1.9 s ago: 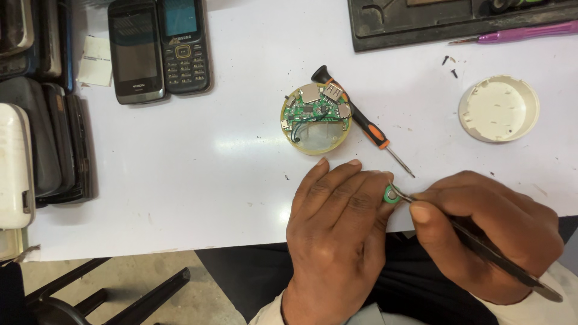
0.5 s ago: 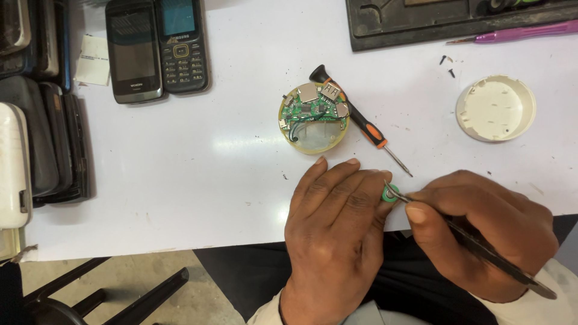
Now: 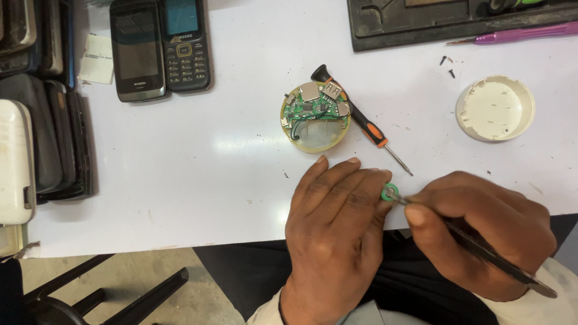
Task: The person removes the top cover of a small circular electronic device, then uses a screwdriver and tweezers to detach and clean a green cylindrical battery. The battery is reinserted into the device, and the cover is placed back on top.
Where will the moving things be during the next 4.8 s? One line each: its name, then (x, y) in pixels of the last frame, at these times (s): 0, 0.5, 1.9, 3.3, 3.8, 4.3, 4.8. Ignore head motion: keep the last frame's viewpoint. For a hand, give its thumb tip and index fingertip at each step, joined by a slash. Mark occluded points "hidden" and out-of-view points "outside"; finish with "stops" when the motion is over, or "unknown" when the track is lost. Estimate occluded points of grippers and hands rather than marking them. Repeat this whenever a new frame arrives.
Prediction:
black curved tweezers: (473, 244) (514, 221) (486, 240) (478, 246) (473, 252) (475, 255) (481, 254)
left hand: (384, 199)/(386, 173) (394, 198)/(383, 179) (399, 200)/(391, 177) (388, 203)/(384, 178) stops
right hand: (413, 215)/(426, 209) (464, 181)/(460, 186) (422, 206)/(432, 197) (409, 213)/(419, 209) (408, 217)/(420, 217) (408, 223)/(420, 221) (407, 220)/(422, 223)

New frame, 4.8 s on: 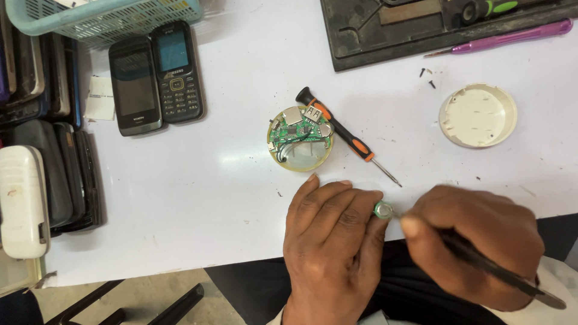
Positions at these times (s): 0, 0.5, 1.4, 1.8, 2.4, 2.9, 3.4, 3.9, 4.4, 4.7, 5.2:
black curved tweezers: (479, 260) (476, 253) (487, 258) (490, 245) (488, 249) (470, 252) (465, 259) (472, 259) (472, 254) (469, 259) (465, 257)
right hand: (403, 229)/(419, 231) (404, 223)/(418, 225) (423, 224)/(435, 222) (428, 221)/(431, 215) (424, 222)/(429, 218) (401, 223)/(413, 220) (400, 234)/(411, 225) (402, 224)/(415, 224) (403, 223)/(416, 222) (402, 224)/(416, 222) (398, 227)/(410, 223)

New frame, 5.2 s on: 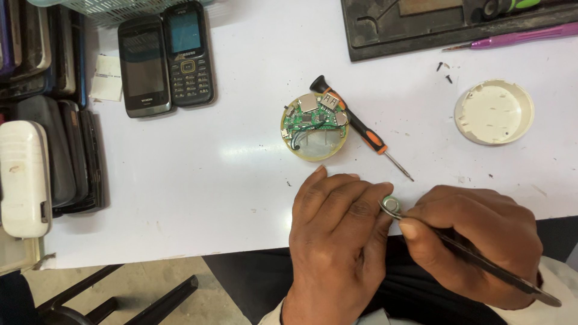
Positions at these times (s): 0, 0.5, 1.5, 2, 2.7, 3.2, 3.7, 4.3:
black curved tweezers: (472, 255) (479, 257) (486, 256) (504, 246) (480, 260) (484, 255) (484, 250) (478, 241)
right hand: (406, 223)/(418, 220) (406, 223)/(420, 222) (407, 221)/(424, 221) (433, 216)/(440, 214) (412, 230)/(426, 226) (412, 218)/(427, 219) (415, 211)/(427, 212) (415, 202)/(428, 201)

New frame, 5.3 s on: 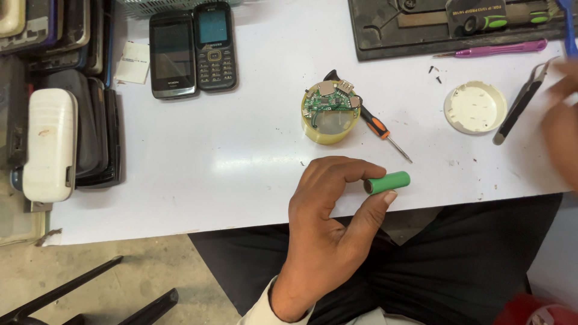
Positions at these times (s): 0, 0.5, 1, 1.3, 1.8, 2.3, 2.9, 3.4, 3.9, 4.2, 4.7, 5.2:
green cylindrical battery: (387, 182) (416, 169) (463, 150) (497, 139) (458, 154) (441, 150) (474, 133) (469, 142) (472, 148) (475, 149) (485, 146) (475, 148)
round yellow device with circuit board: (331, 112) (331, 112) (371, 146) (374, 148) (375, 148) (377, 151) (380, 152) (378, 159) stops
left hand: (393, 197)/(380, 178) (373, 189)/(339, 157) (374, 177)/(332, 108) (385, 190)/(336, 112) (387, 189)/(347, 117) (391, 186)/(359, 133) (408, 194)/(357, 119) (392, 193)/(357, 135) (389, 193)/(359, 144) (391, 193)/(361, 138) (389, 191)/(360, 141) (394, 189)/(359, 133)
right hand: (511, 114)/(519, 78) (416, 182)/(416, 160) (472, 161)/(469, 153) (520, 141)/(500, 126) (460, 169)/(465, 137) (460, 164)/(450, 135) (491, 143)/(489, 126) (487, 154)/(483, 138) (488, 161)/(482, 146) (493, 161)/(486, 150) (489, 156)/(486, 146) (498, 156)/(494, 140)

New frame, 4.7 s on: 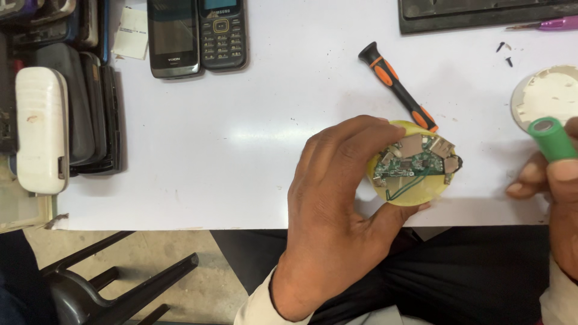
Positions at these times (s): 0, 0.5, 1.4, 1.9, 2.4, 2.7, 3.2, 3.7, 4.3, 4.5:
green cylindrical battery: (554, 141) (545, 146) (530, 156) (531, 155) (452, 166) (463, 160) (549, 152) (473, 159) (450, 157) (447, 159)
round yellow device with circuit board: (414, 163) (412, 157) (406, 152) (409, 152) (417, 149) (422, 150) (428, 150) (424, 149) stops
left hand: (425, 197)/(396, 136) (432, 195)/(395, 125) (426, 191)/(378, 114) (425, 193)/(379, 111) (432, 192)/(388, 113) (441, 192)/(391, 120) (442, 192)/(393, 120) stops
right hand: (558, 154)/(554, 140) (577, 159)/(575, 139) (534, 166)/outside (532, 171)/(558, 145) (471, 190)/(489, 157) (476, 182)/(489, 147) outside/(561, 143) (501, 167)/(509, 146) (454, 179)/(474, 140) (453, 174)/(475, 139)

